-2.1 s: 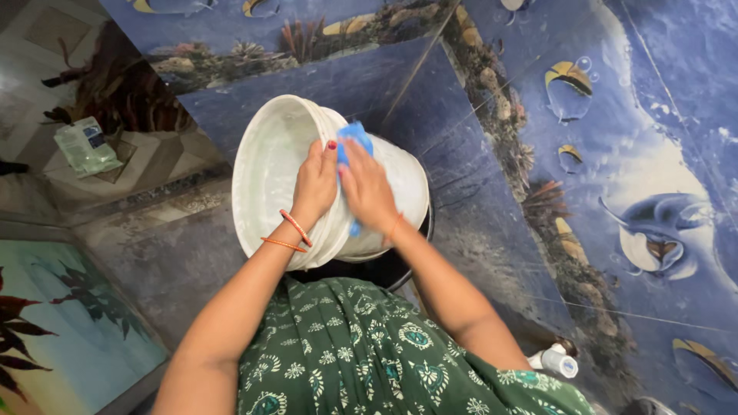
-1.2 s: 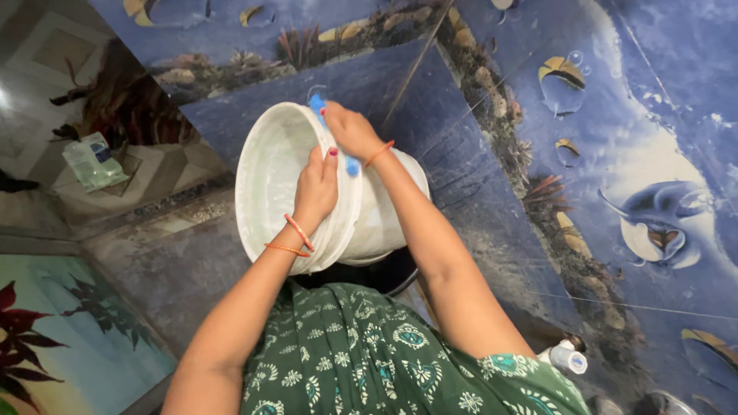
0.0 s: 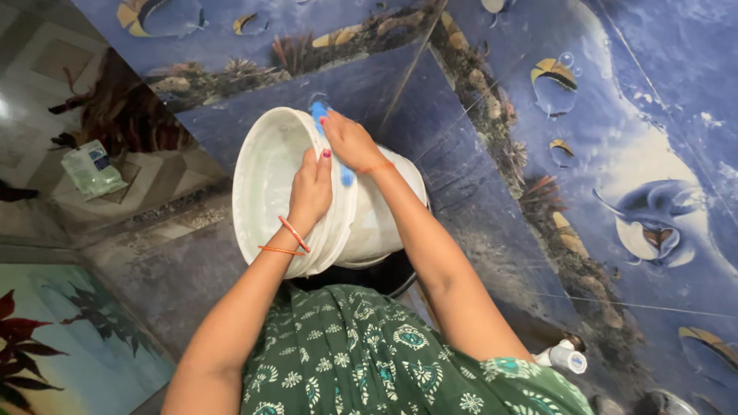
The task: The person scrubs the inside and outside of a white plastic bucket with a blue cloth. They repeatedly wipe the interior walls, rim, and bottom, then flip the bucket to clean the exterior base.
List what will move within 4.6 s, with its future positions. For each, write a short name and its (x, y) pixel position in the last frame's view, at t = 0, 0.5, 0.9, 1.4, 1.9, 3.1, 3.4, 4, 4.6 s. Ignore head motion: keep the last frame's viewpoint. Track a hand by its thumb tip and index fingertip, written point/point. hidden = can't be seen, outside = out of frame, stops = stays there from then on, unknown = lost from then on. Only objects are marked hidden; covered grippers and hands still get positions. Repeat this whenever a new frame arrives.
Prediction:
blue cloth: (321, 115) (318, 115) (341, 138) (347, 149) (349, 159) (349, 152) (329, 117) (350, 180) (344, 182)
left hand: (326, 152)/(325, 158) (325, 154)/(326, 155) (325, 152)/(324, 151) (326, 150)/(326, 155) (326, 152)/(327, 154) (328, 148)/(328, 151) (332, 149)/(330, 154) (320, 120)/(324, 121) (313, 150)/(318, 148)
right hand: (327, 121)/(328, 123) (325, 116)/(325, 121) (337, 156)/(341, 137) (342, 174)/(345, 151) (342, 181)/(347, 157) (344, 173)/(348, 151) (335, 122)/(334, 125) (344, 209)/(348, 180) (338, 211)/(339, 182)

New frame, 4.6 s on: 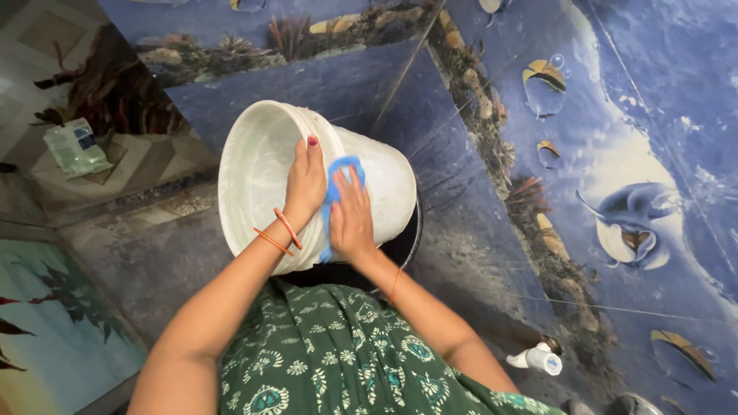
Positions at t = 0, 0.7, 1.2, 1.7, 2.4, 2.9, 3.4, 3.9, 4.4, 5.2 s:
blue cloth: (343, 176) (338, 141) (348, 165) (347, 179) (343, 149) (347, 170) (343, 169) (338, 143) (328, 121) (347, 171)
right hand: (335, 206)/(337, 176) (329, 167)/(328, 143) (335, 198)/(340, 167) (334, 207)/(340, 175) (336, 182)/(340, 154) (337, 206)/(340, 174) (332, 198)/(338, 168) (332, 171)/(335, 144) (329, 133)/(328, 117) (336, 202)/(339, 172)

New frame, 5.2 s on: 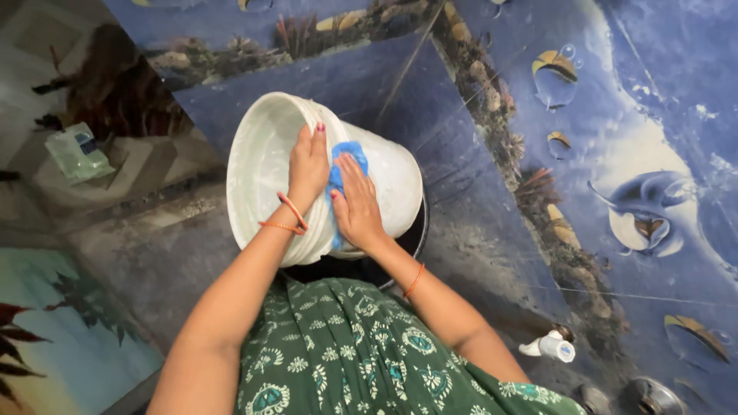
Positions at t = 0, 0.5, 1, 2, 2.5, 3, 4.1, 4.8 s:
blue cloth: (347, 160) (342, 134) (332, 109) (338, 122) (344, 142) (343, 170) (347, 138) (347, 160)
right hand: (336, 192)/(339, 162) (336, 159)/(338, 132) (331, 122)/(331, 115) (334, 137)/(337, 117) (334, 172)/(338, 143) (327, 199)/(333, 167) (333, 163)/(337, 135) (333, 192)/(337, 162)

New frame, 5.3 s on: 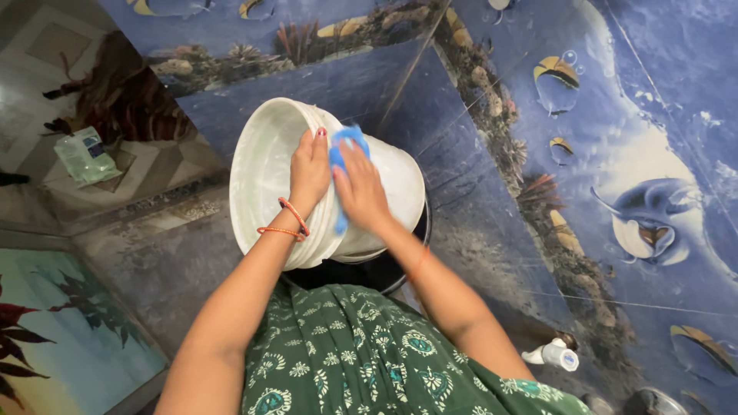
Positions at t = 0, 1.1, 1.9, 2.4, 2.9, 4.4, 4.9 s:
blue cloth: (347, 145) (334, 118) (350, 170) (343, 139) (342, 134) (303, 107) (316, 115)
left hand: (320, 133)/(325, 130) (319, 136)/(323, 130) (317, 133)/(321, 126) (319, 136)/(324, 135) (316, 106)/(331, 119) (334, 162)/(330, 164) (337, 162)/(331, 165)
right hand: (336, 172)/(340, 145) (332, 134)/(333, 119) (337, 203)/(343, 172) (335, 158)/(338, 135) (342, 157)/(342, 138) (303, 117)/(296, 105) (316, 133)/(307, 121)

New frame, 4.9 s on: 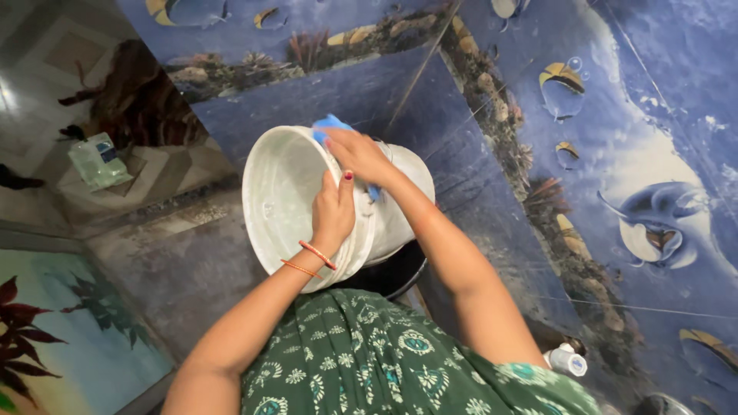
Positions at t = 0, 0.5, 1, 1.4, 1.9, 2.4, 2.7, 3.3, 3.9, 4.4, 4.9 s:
blue cloth: (330, 127) (349, 142) (357, 153) (332, 126) (316, 124) (317, 123) (353, 147) (357, 144) (322, 129) (361, 177) (316, 122)
left hand: (350, 172)/(344, 174) (348, 173)/(343, 171) (347, 172)/(344, 171) (352, 173)/(343, 175) (352, 171)/(342, 169) (351, 172)/(342, 171) (347, 169)/(339, 167) (348, 166)/(339, 171) (332, 136)/(345, 140) (340, 175)/(346, 172) (334, 178)/(330, 173)
right hand: (329, 144)/(320, 132) (345, 168)/(335, 149) (355, 180)/(342, 160) (333, 135)/(330, 133) (325, 124)/(323, 124) (326, 126)/(323, 123) (356, 171)/(347, 153) (358, 173)/(352, 158) (328, 139)/(325, 130) (356, 211)/(351, 186) (319, 134)/(313, 123)

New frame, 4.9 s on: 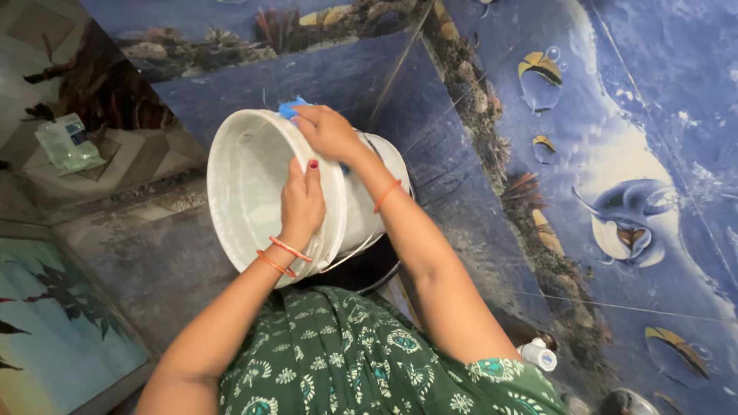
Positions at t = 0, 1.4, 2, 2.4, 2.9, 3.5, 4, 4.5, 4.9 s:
blue cloth: (293, 110) (330, 139) (324, 135) (301, 111) (324, 127) (324, 127) (344, 167) (345, 171) (323, 123)
right hand: (297, 121)/(290, 110) (331, 174)/(325, 153) (328, 160)/(322, 142) (305, 128)/(300, 118) (324, 153)/(317, 136) (326, 153)/(320, 136) (342, 200)/(334, 174) (343, 204)/(336, 181) (324, 149)/(317, 130)

